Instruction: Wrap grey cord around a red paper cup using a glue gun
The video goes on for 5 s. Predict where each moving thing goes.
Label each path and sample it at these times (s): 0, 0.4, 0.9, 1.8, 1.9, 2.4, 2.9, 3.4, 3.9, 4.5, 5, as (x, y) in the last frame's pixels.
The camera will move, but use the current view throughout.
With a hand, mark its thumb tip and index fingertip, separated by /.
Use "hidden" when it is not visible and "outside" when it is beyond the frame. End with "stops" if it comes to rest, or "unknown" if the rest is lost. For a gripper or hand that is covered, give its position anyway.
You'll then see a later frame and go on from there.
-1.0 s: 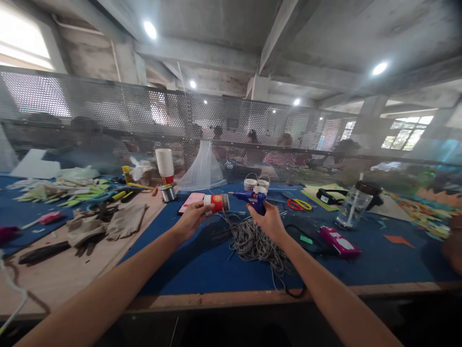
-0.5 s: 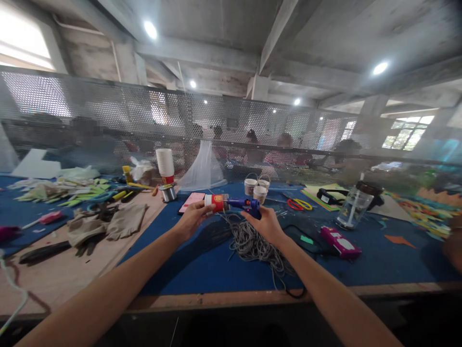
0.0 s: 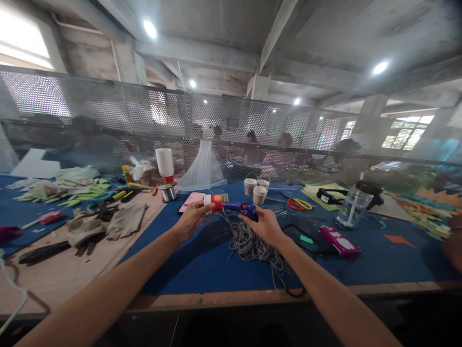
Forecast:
blue glue gun: (245, 209) (245, 208) (245, 208) (245, 209) (245, 209) (245, 210) (244, 210) (248, 205) (251, 196) (258, 207) (263, 209)
right hand: (242, 216)/(245, 213) (242, 216)/(246, 213) (242, 216)/(246, 213) (242, 216)/(247, 214) (242, 216)/(247, 214) (242, 217)/(247, 215) (242, 218)/(248, 215) (243, 212)/(247, 206) (253, 203)/(254, 209) (262, 208)/(268, 216) (269, 209)/(275, 210)

